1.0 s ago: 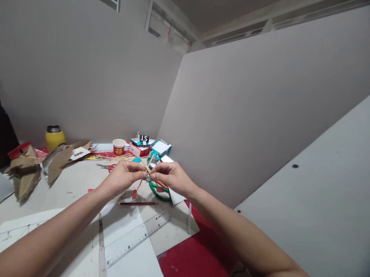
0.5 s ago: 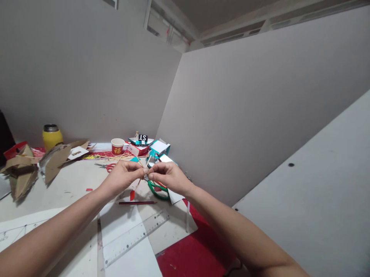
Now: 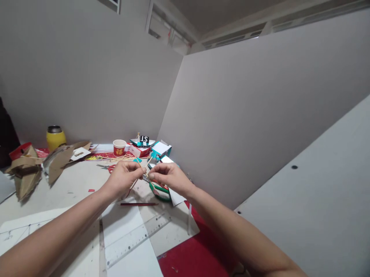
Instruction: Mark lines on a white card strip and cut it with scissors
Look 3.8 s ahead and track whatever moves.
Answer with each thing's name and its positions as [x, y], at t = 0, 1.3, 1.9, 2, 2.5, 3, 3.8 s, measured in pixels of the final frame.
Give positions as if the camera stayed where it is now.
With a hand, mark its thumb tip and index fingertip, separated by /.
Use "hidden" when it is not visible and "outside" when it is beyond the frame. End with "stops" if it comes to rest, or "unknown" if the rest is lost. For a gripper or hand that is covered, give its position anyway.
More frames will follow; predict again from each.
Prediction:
crossed wooden stick oars: [145, 172] [153, 170] [161, 156] [161, 156] [159, 155] [158, 153] [156, 153]
left hand: [148, 169]/[142, 179] [149, 168]/[145, 178] [135, 169]/[133, 174] [136, 172]/[133, 176] [136, 176]/[134, 180] [152, 157]/[149, 155] unknown
right hand: [149, 176]/[151, 178] [155, 164]/[156, 168] [165, 149]/[164, 149] [163, 149]/[162, 149] unknown

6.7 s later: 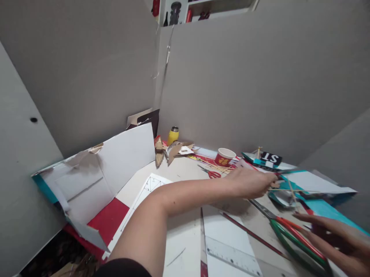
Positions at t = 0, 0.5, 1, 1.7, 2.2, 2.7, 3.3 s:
red pencil: [254, 235] [254, 235] [254, 235] [268, 216] [280, 237] [271, 261] [292, 264]
clear plastic ruler: [254, 265] [254, 265] [254, 265] [254, 265] [254, 265] [266, 272] outside
white card strip: [231, 246] [231, 246] [231, 246] [231, 246] [231, 246] [240, 270] outside
left hand: [272, 185]/[274, 185] [250, 200]/[248, 193] [240, 194]/[237, 190] [240, 203]/[235, 199] [234, 209]/[229, 204] [228, 216]/[229, 208] [235, 232]/[225, 218]

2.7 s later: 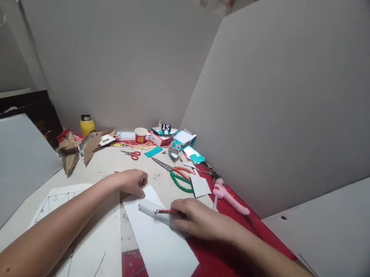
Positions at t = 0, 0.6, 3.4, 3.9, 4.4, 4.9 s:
red pencil: [169, 212] [177, 205] hidden [188, 176] [149, 177] [181, 165]
clear plastic ruler: [171, 219] [180, 226] hidden [193, 196] [152, 187] [178, 187]
white card strip: [157, 233] [159, 250] hidden [188, 218] [156, 210] [153, 201]
left hand: [144, 195]/[144, 187] [148, 206]/[141, 199] [164, 238]/[169, 232] outside unknown
right hand: [177, 221]/[179, 224] [167, 212]/[168, 216] unknown

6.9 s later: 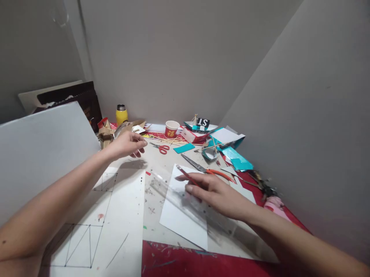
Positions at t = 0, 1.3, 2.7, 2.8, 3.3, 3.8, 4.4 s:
red pencil: [188, 177] [138, 162] [173, 159] [172, 162] [159, 175] [171, 156] [183, 145]
clear plastic ruler: [195, 212] [135, 177] [142, 168] [141, 168] [132, 172] [126, 178] [140, 175]
left hand: [148, 145]/[146, 149] [128, 158]/[126, 161] [121, 155]/[124, 152] [120, 154]/[123, 149] [123, 152]/[123, 151] [136, 162]/[139, 168] [142, 175]/[143, 179]
right hand: [184, 186]/[175, 181] [131, 172]/[138, 179] [161, 166]/[164, 177] [160, 172]/[163, 180] [146, 190]/[149, 192] [155, 154]/[153, 161] [161, 144]/[161, 150]

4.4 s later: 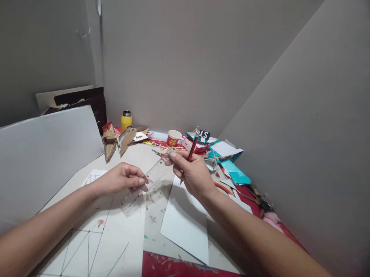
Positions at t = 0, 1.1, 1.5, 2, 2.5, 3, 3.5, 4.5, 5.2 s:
red pencil: [190, 155] [195, 173] [187, 186] [185, 186] [181, 186] [181, 185] [178, 187] [180, 188] [182, 190]
clear plastic ruler: [147, 181] [160, 189] [165, 186] [159, 189] [156, 203] [156, 212] [155, 211] [157, 215] [160, 217]
left hand: [149, 182]/[149, 186] [150, 171]/[151, 184] [160, 190]/[154, 202] [152, 184]/[148, 201] [142, 168]/[141, 186] [154, 184]/[146, 198] [153, 186]/[146, 198] [155, 186]/[150, 200] [158, 190]/[152, 203]
right hand: [169, 152]/[168, 158] [169, 171]/[169, 175] [162, 182]/[163, 190] [161, 181]/[159, 188] [161, 183]/[163, 195] [165, 178]/[159, 194] [158, 188]/[160, 196] [159, 189]/[161, 195] [162, 185]/[163, 202]

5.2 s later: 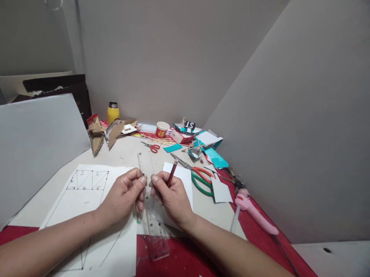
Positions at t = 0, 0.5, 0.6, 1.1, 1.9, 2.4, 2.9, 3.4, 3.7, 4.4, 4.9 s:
red pencil: [171, 176] [166, 179] [164, 179] [173, 172] [173, 171] [161, 180] [161, 176] [160, 180] [158, 181] [167, 174] [162, 179]
clear plastic ruler: [151, 203] [149, 202] [149, 200] [147, 197] [145, 194] [144, 192] [143, 194] [141, 198] [138, 199] [141, 192] [143, 195]
left hand: [149, 178]/[143, 192] [147, 176]/[140, 189] [146, 177]/[140, 188] [142, 172]/[136, 185] [139, 167]/[134, 181] [138, 167]/[134, 180] [138, 165]/[135, 179] [138, 166]/[134, 178] [136, 167]/[132, 179] [137, 165]/[133, 176] [140, 167]/[136, 179]
right hand: [153, 174]/[154, 189] [150, 179]/[152, 190] [152, 181]/[152, 190] [158, 168]/[155, 179] [160, 169]/[161, 180] [148, 184]/[147, 193] [146, 182]/[150, 186] [142, 184]/[146, 187] [141, 186]/[147, 189] [153, 171]/[158, 182] [144, 185]/[151, 187]

